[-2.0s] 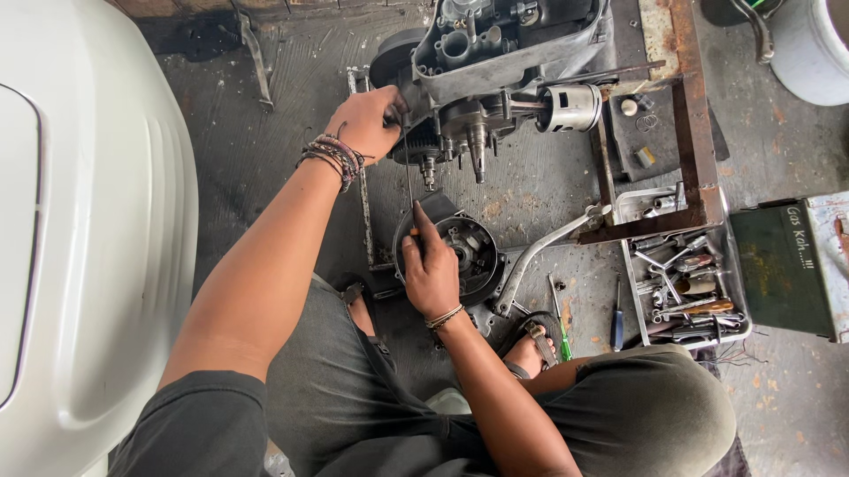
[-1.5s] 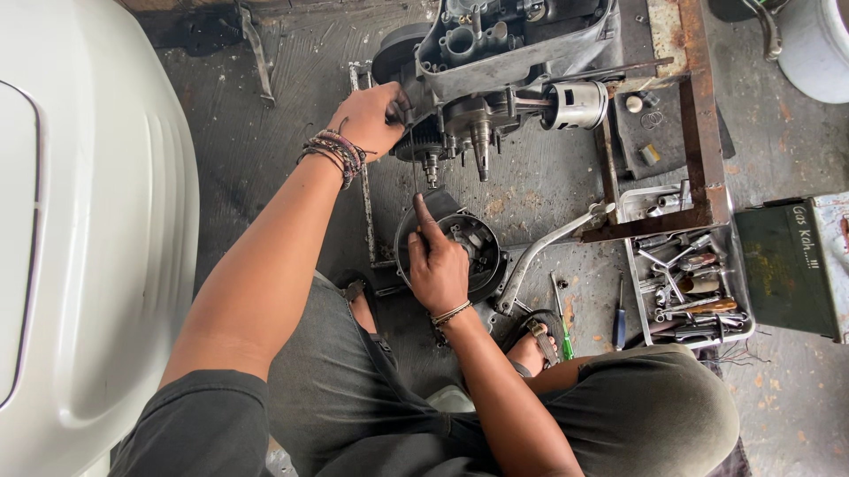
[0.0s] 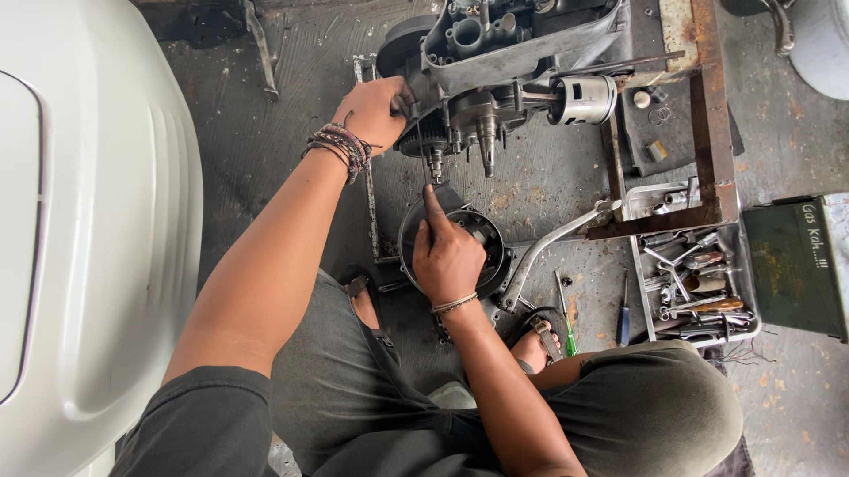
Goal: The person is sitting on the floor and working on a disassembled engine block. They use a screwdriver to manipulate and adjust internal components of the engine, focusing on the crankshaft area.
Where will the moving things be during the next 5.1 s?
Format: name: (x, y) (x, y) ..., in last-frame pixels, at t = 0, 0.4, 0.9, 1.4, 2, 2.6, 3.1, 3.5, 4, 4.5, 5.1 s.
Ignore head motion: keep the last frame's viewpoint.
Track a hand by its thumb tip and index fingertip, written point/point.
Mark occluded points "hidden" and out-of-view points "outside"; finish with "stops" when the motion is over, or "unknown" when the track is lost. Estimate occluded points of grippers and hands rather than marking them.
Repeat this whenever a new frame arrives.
long screwdriver with dark handle: (426, 183) (420, 190) (417, 198) (416, 199) (416, 197) (415, 196) (417, 197) (423, 199) (435, 193) stops
right hand: (425, 226)/(429, 187) (417, 229)/(425, 196) (414, 230)/(417, 207) (415, 230)/(417, 207) (408, 223)/(412, 199) (412, 230)/(416, 205) (420, 219)/(411, 199) (430, 216)/(416, 196) (446, 212)/(432, 191) (449, 217)/(428, 192) (443, 217)/(421, 190)

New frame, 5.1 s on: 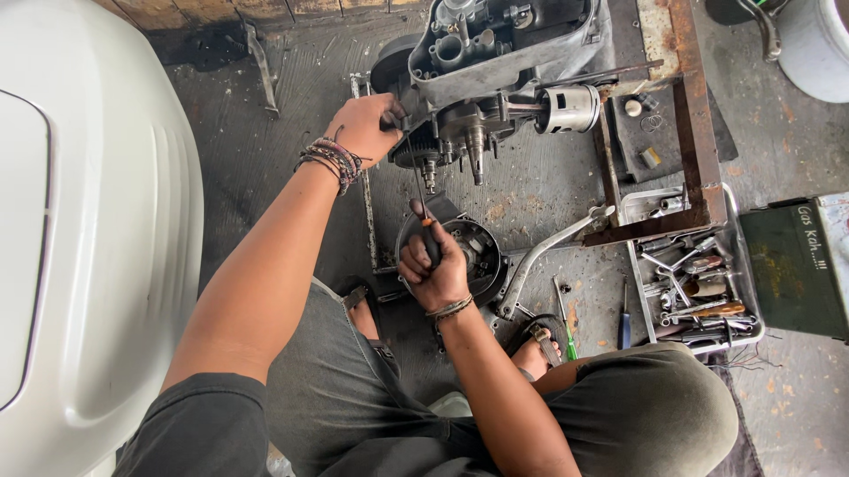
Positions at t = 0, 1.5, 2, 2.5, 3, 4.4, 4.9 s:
long screwdriver with dark handle: (422, 204) (392, 213) (403, 208) (401, 210) (407, 208) (416, 207) (417, 204)
right hand: (434, 225)/(413, 199) (390, 233)/(381, 222) (405, 221)/(393, 213) (402, 228)/(391, 217) (410, 227)/(397, 216) (424, 225)/(411, 217) (425, 224)/(410, 213)

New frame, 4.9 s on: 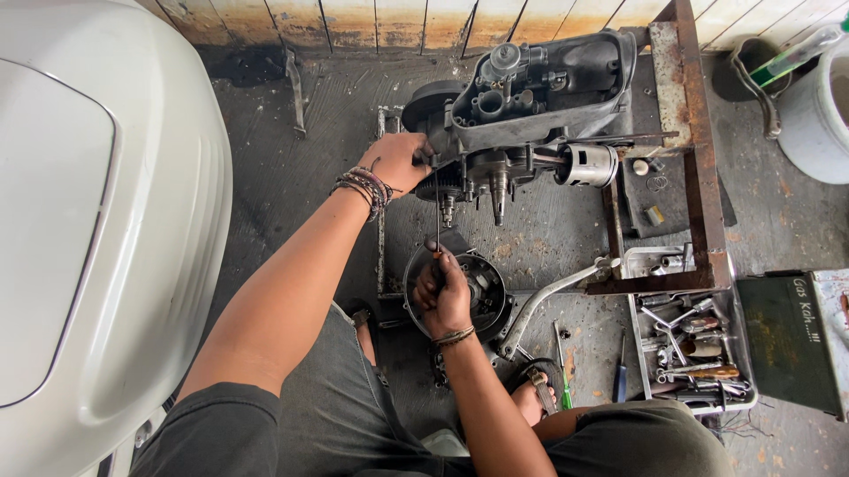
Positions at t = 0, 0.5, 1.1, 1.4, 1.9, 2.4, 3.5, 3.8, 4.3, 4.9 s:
long screwdriver with dark handle: (438, 236) (427, 241) (425, 250) (425, 248) (426, 248) (429, 245) (425, 236) stops
left hand: (432, 168)/(433, 155) (431, 167)/(433, 155) (421, 173)/(419, 157) (405, 181)/(411, 167) (402, 184)/(413, 173) (403, 185)/(414, 171) (403, 180)/(414, 172) (404, 181)/(414, 171) (407, 184)/(410, 178) (407, 182)/(411, 177)
right hand: (443, 256)/(430, 244) (431, 258)/(416, 248) (429, 270)/(419, 262) (428, 266)/(417, 258) (431, 267)/(423, 259) (429, 272)/(436, 248) (427, 264)/(424, 236) (424, 268)/(422, 238) (422, 265)/(422, 235) (416, 271)/(422, 240)

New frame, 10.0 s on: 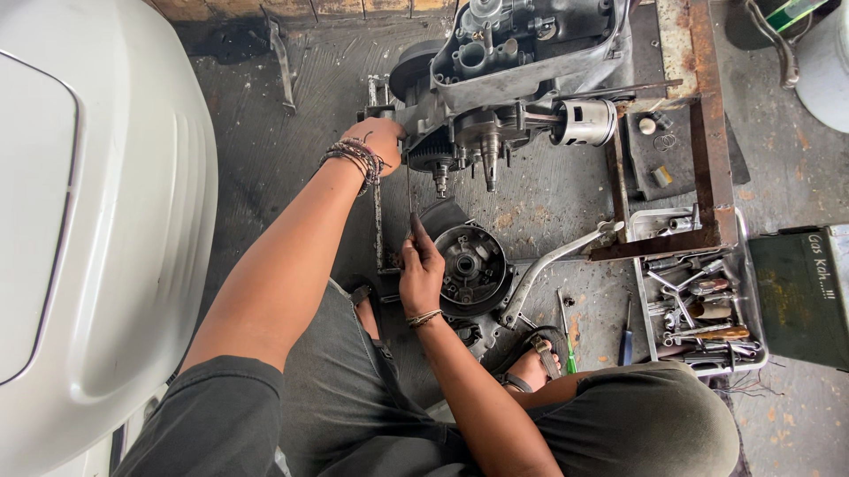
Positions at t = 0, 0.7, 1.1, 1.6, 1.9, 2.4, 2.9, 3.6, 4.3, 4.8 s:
long screwdriver with dark handle: (410, 215) (413, 209) (411, 204) (411, 208) (407, 215) (412, 216) (415, 211) (416, 203) (398, 202) (398, 200)
right hand: (407, 245)/(415, 217) (411, 234)/(416, 209) (411, 230)/(414, 208) (409, 233)/(414, 212) (410, 236)/(409, 217) (416, 245)/(416, 218) (417, 240)/(418, 215) (420, 230)/(419, 205) (388, 218)/(402, 201) (386, 230)/(399, 197)

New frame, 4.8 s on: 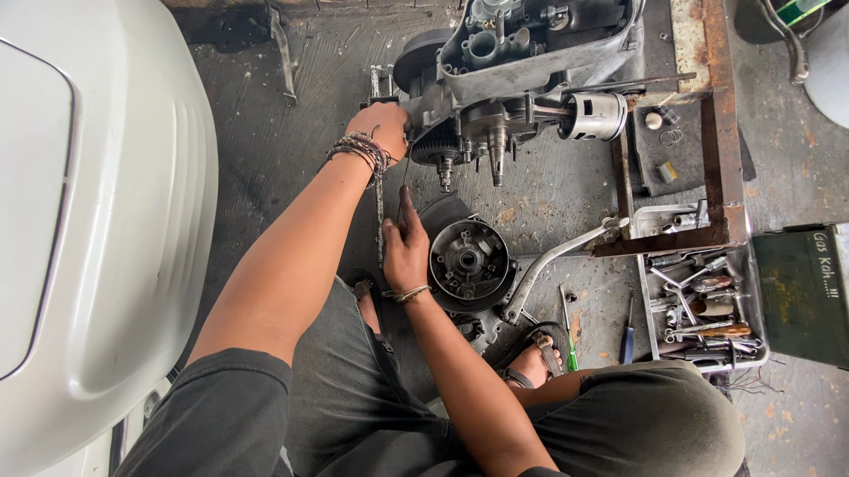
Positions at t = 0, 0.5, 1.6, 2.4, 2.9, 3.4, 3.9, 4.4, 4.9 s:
long screwdriver with dark handle: (402, 193) (404, 194) (409, 194) (402, 197) (416, 195) (416, 193) (417, 182) (411, 183) (404, 189)
right hand: (389, 224)/(403, 190) (389, 224)/(403, 189) (403, 227)/(412, 192) (396, 238)/(400, 196) (415, 235)/(417, 191) (411, 236)/(413, 193) (412, 224)/(415, 182) (399, 223)/(408, 185) (383, 228)/(399, 189)

